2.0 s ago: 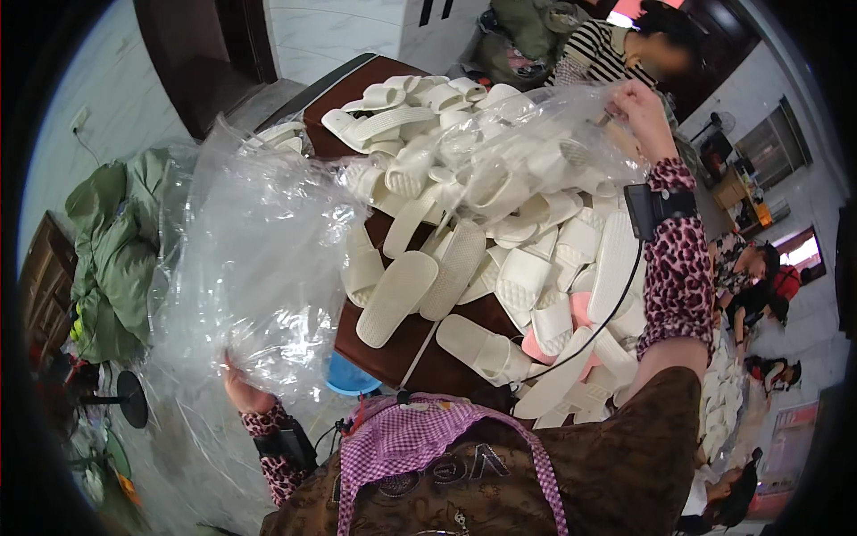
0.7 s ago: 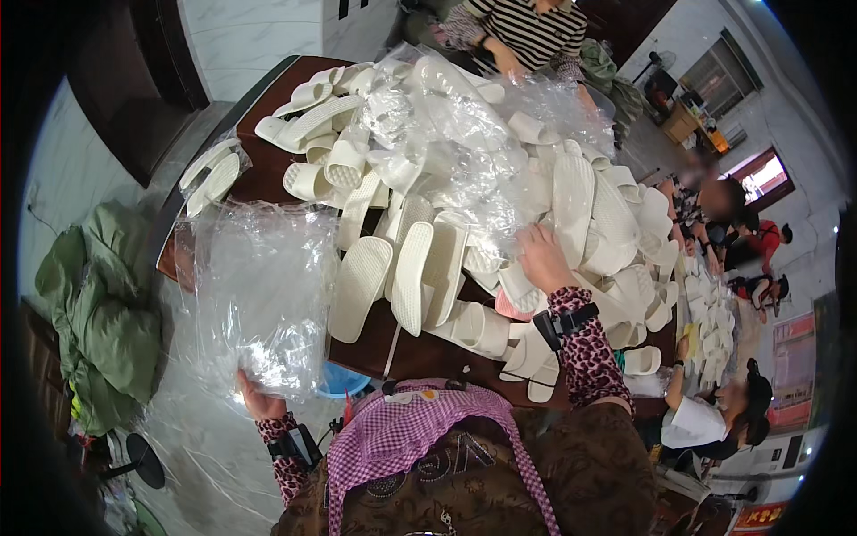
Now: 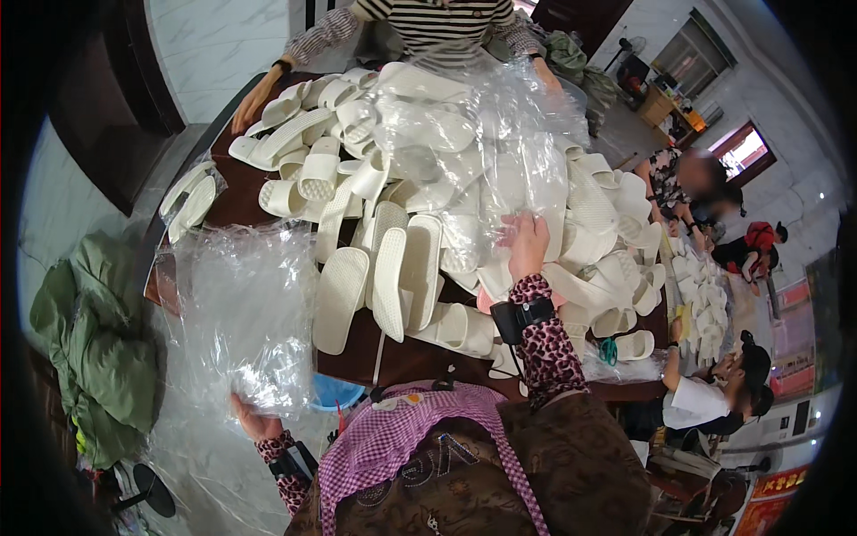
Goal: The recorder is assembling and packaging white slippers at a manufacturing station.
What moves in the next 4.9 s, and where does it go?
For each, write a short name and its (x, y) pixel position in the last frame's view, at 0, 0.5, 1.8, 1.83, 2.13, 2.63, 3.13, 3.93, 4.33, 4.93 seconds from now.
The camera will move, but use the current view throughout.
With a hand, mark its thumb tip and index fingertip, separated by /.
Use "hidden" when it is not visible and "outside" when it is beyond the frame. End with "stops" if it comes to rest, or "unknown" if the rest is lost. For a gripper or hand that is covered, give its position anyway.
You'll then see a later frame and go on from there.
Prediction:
large stack of clear plastic bags: (241, 319) (239, 324) (244, 320) (244, 320) (237, 333) (241, 336) (233, 314) (228, 311) (92, 259) (199, 271)
small bunch of clear plastic bags: (475, 167) (476, 190) hidden hidden hidden hidden hidden hidden hidden hidden
left hand: (231, 392)/(240, 372) (229, 395)/(237, 375) (249, 387)/(254, 368) (251, 387)/(254, 368) (252, 390)/(255, 370) (247, 389)/(252, 366) (276, 378)/(269, 366) (240, 372)/(230, 356) (138, 329)/(133, 306) (259, 310)/(240, 290)
right hand: (525, 212)/(518, 212) (520, 226)/(526, 230) (259, 327)/(255, 315) (256, 332)/(251, 319) (264, 333)/(258, 319) (279, 310)/(271, 297) (245, 351)/(238, 339) (250, 379)/(228, 356) (185, 332)/(165, 303) (206, 320)/(194, 309)

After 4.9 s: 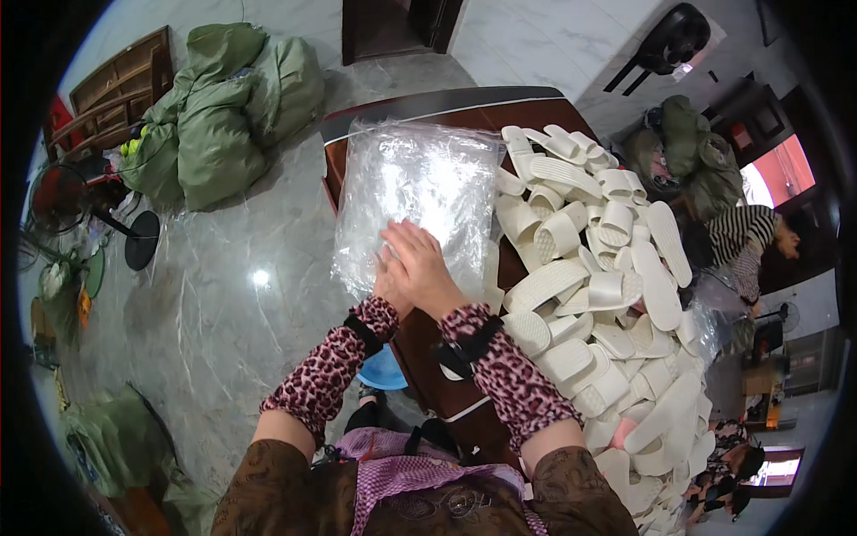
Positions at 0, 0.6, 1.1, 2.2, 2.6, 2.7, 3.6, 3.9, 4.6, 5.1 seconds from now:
large stack of clear plastic bags: (418, 204) (411, 205) (413, 203) (438, 277) (454, 305) (452, 304) (422, 249) (411, 255) (424, 270) (441, 313)
left hand: (422, 282)/(425, 251) (401, 296)/(412, 274) (401, 285)/(410, 266) (444, 320)/(453, 286) (412, 299)/(410, 269) (370, 276)/(361, 251) (422, 293)/(425, 252) (415, 307)/(418, 277) (395, 284)/(388, 257) unknown
right hand: (393, 256)/(389, 233) (419, 242)/(428, 218) (454, 245)/(461, 229) (490, 334)/(486, 327) (513, 344)/(511, 340) (531, 331)/(527, 329) (424, 325)/(404, 306) (428, 340)/(410, 328) (442, 348)/(432, 334) (451, 374)/(445, 366)

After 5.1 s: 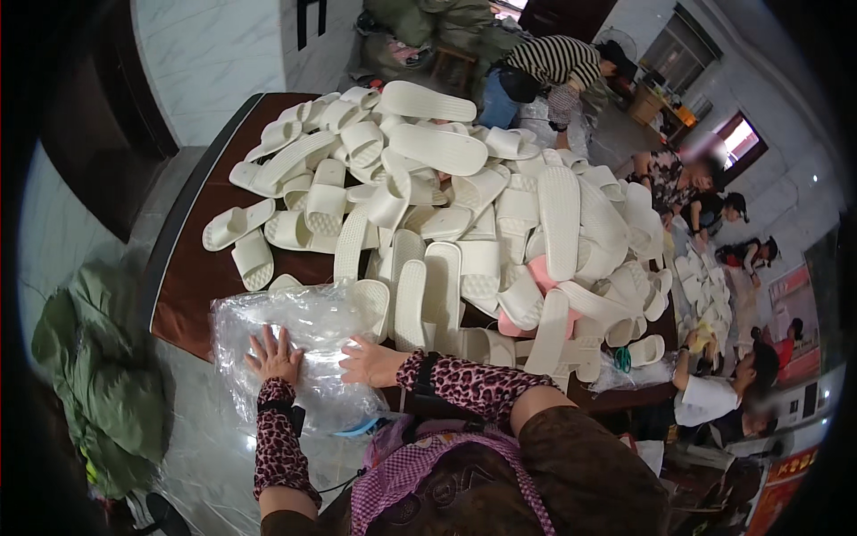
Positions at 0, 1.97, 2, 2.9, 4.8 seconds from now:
large stack of clear plastic bags: (301, 351) (307, 349) (305, 351) (314, 343) (334, 314)
right hand: (354, 378)/(346, 377) (374, 370)/(351, 323) (373, 372)/(351, 322) (388, 367)/(387, 369) (359, 340)/(354, 323)

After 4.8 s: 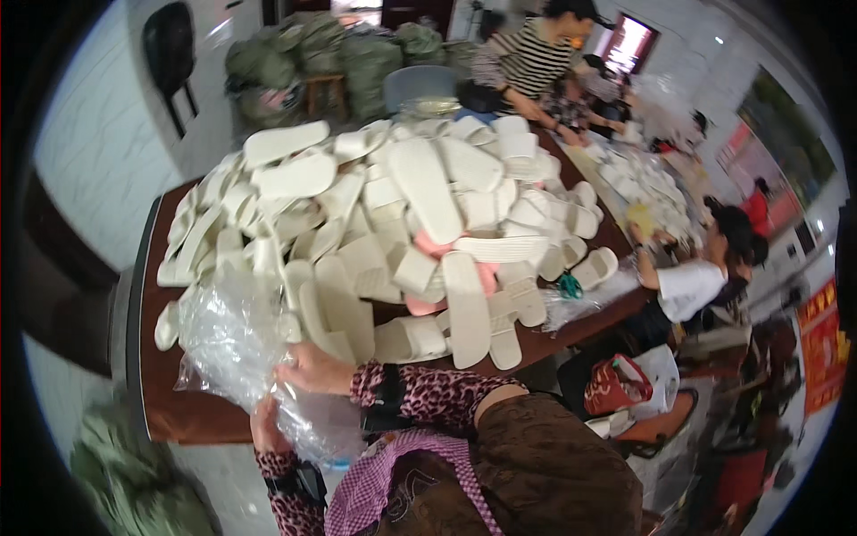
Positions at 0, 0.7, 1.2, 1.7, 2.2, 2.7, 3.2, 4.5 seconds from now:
large stack of clear plastic bags: (257, 355) (281, 315) (348, 318) (307, 358) (294, 418) (377, 364) (609, 184) hidden
left hand: (275, 404)/(276, 391) (307, 362)/(297, 306) (170, 330)/(166, 330) (249, 380)/(244, 366) (239, 434)/(236, 414) (231, 352)/(232, 334) (322, 268)/(318, 264) (316, 408)/(298, 388)
right hand: (280, 369)/(273, 356) (299, 345)/(304, 339) (377, 332)/(361, 318) (314, 378)/(300, 362) (373, 435)/(366, 404) (444, 378)/(440, 364) (627, 217)/(624, 213) (629, 263)/(627, 262)

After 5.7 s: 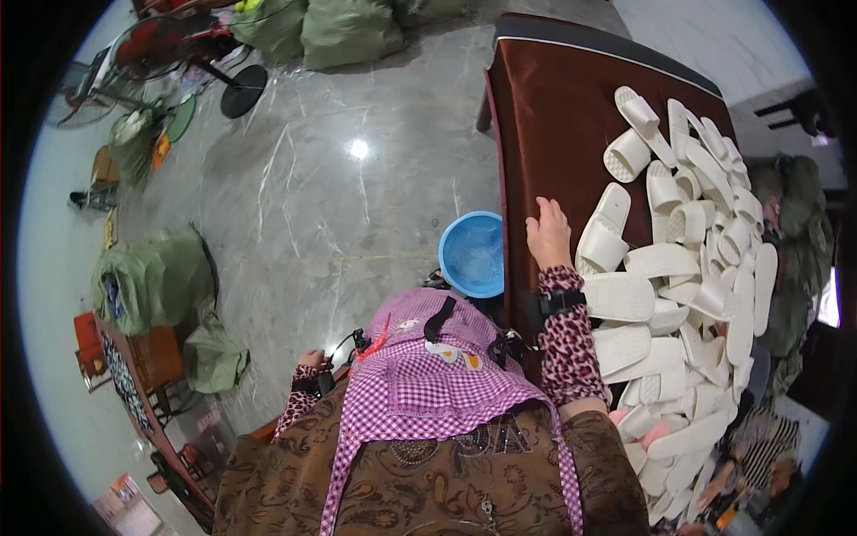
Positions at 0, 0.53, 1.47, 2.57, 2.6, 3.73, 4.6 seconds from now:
left hand: (317, 343)/(320, 343) (347, 355)/(346, 353) (283, 167)/(284, 164) (305, 32)/(309, 42) (314, 23)/(317, 34) outside outside
right hand: (533, 222)/(542, 203) (512, 231)/(529, 201) (467, 193)/(497, 189) outside/(496, 13) outside/(505, 11) (601, 5)/(602, 9) outside

